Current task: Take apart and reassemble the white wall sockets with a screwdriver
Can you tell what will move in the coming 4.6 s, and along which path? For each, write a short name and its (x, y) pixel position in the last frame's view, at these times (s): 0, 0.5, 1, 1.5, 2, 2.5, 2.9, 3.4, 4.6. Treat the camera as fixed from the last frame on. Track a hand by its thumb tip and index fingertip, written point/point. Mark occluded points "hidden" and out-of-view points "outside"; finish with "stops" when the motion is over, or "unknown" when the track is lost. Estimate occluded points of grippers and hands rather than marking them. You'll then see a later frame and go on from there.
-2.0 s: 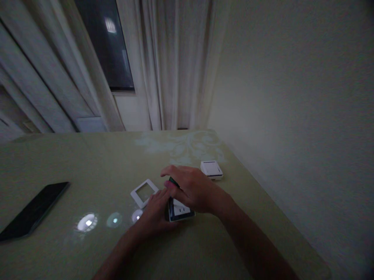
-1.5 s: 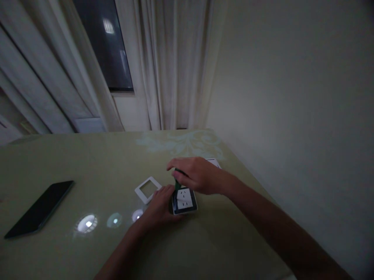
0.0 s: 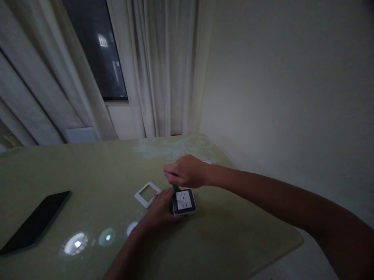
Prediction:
green-handled screwdriver: (175, 187) (172, 175) (175, 179) (175, 179) (175, 180) (173, 177) (175, 177) (176, 177) (184, 169)
black and white socket module: (183, 201) (183, 202) (183, 206) (184, 208) (184, 208) (184, 208) (184, 208) (184, 208) (184, 203)
left hand: (181, 216)/(181, 193) (182, 216)/(180, 195) (182, 220)/(180, 194) (177, 196)/(175, 200) (176, 195)/(171, 199) (177, 196)/(174, 190) (177, 194)/(174, 191) (177, 195)/(174, 195) (172, 203)/(172, 205)
right hand: (167, 176)/(171, 177) (167, 177)/(167, 173) (170, 179)/(168, 177) (166, 181)/(165, 172) (165, 184)/(164, 171) (164, 182)/(165, 168) (165, 181)/(166, 166) (166, 178)/(165, 167) (174, 166)/(174, 157)

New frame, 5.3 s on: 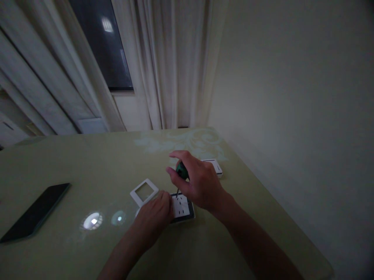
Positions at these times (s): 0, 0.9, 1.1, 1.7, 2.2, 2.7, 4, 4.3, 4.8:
green-handled screwdriver: (181, 173) (174, 177) (174, 177) (173, 177) (172, 178) (172, 177) (172, 177) (175, 176) (187, 172)
left hand: (168, 204)/(170, 208) (168, 204)/(169, 206) (169, 203)/(169, 206) (164, 203)/(164, 206) (167, 202)/(166, 206) (167, 203)/(165, 207) (167, 200)/(165, 206) (173, 208)/(175, 191) (186, 215)/(183, 190)
right hand: (168, 169)/(169, 157) (163, 178)/(162, 164) (162, 178)/(161, 165) (160, 179)/(160, 166) (159, 180)/(159, 167) (159, 180)/(159, 167) (160, 180)/(159, 167) (164, 175)/(162, 164) (176, 171)/(174, 164)

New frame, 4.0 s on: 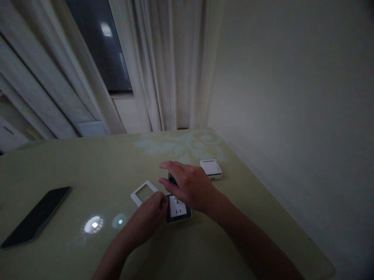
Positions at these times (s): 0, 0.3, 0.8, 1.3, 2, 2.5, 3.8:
green-handled screwdriver: (172, 179) (175, 177) (187, 174) (183, 179) (185, 182) (182, 185) (186, 182)
left hand: (167, 202)/(166, 208) (174, 210)/(175, 193) (187, 217)/(184, 192) stops
right hand: (159, 182)/(158, 169) (164, 177)/(161, 166) (175, 173)/(173, 166) (176, 182)/(168, 172) (180, 181)/(175, 177) (174, 188)/(170, 182) (178, 183)/(174, 177)

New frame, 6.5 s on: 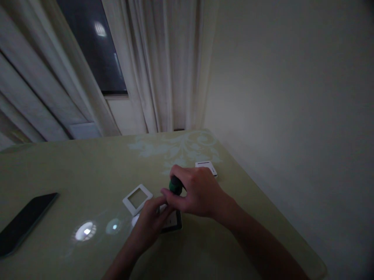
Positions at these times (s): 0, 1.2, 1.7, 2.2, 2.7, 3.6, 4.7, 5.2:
green-handled screwdriver: (175, 187) (171, 183) (172, 179) (169, 182) (168, 183) (200, 203) (186, 186) (181, 192)
black and white socket module: (171, 221) (171, 214) (172, 216) (172, 216) (171, 212) (139, 191) (135, 184) (146, 189)
white socket back box: (174, 231) (175, 228) (175, 229) (167, 224) stops
left hand: (175, 203)/(176, 208) (171, 229)/(176, 201) (171, 230)/(177, 206) (173, 229)/(175, 201) (174, 224)/(174, 197) (145, 195)/(139, 183) (126, 179)/(134, 181) (136, 186)/(145, 179)
right hand: (163, 192)/(174, 185) (171, 181)/(181, 183) (174, 181)/(180, 183) (174, 181)/(180, 184) (179, 177)/(185, 185) (219, 179)/(220, 187) (198, 181)/(200, 183) (191, 188)/(190, 183)

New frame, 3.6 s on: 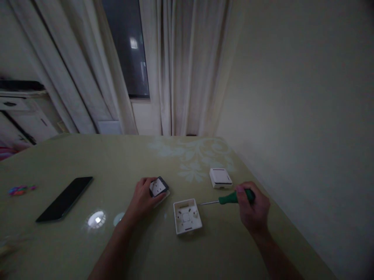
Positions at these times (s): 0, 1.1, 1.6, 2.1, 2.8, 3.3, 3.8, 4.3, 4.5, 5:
green-handled screwdriver: (228, 199) (208, 187) (205, 191) (209, 189) stops
black and white socket module: (158, 187) (156, 180) (165, 186) (169, 189) (172, 182) (156, 198) (162, 185) (176, 173) (179, 173) (190, 207)
left hand: (163, 192)/(158, 180) (149, 174)/(155, 177) (157, 182)/(163, 177) (162, 182)/(168, 177) (157, 182)/(169, 177) (158, 189)/(162, 182) (160, 184)/(162, 182) (161, 190)/(164, 188) (161, 191)/(166, 189) (157, 184)/(160, 184)
right hand: (238, 185)/(238, 194) (214, 186)/(215, 189) (207, 191)/(206, 187) (167, 175)/(170, 180) (173, 171)/(176, 178) (158, 186)/(162, 190) (167, 173)/(166, 176) (181, 159)/(180, 164) (185, 159)/(184, 164) (196, 212)/(190, 205)

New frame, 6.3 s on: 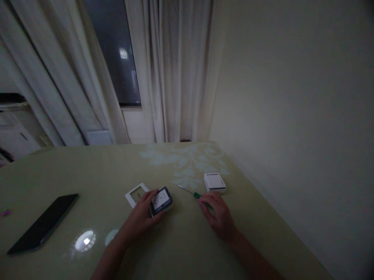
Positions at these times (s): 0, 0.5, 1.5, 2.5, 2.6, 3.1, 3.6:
black and white socket module: (160, 200) (157, 196) (160, 182) stops
white socket back box: (163, 208) (160, 203) (162, 189) stops
white wall switch with box: (214, 183) (214, 183) (219, 181) (179, 224) (178, 222) (178, 220) (181, 220)
white switch cover frame: (214, 181) (214, 181) (220, 179) (176, 215) (176, 210) (121, 192) (114, 212)
left hand: (162, 211)/(160, 190) (157, 203)/(152, 189) (156, 195)/(154, 181) (181, 223)/(182, 210) (176, 213)/(178, 211) (116, 201)/(117, 200) (184, 224)/(181, 209)
right hand: (201, 202)/(198, 203) (211, 187)/(216, 174) (217, 187)/(222, 177) (185, 247)/(183, 203) (185, 245)/(183, 202) (184, 245)/(182, 203) (183, 234)/(184, 203)

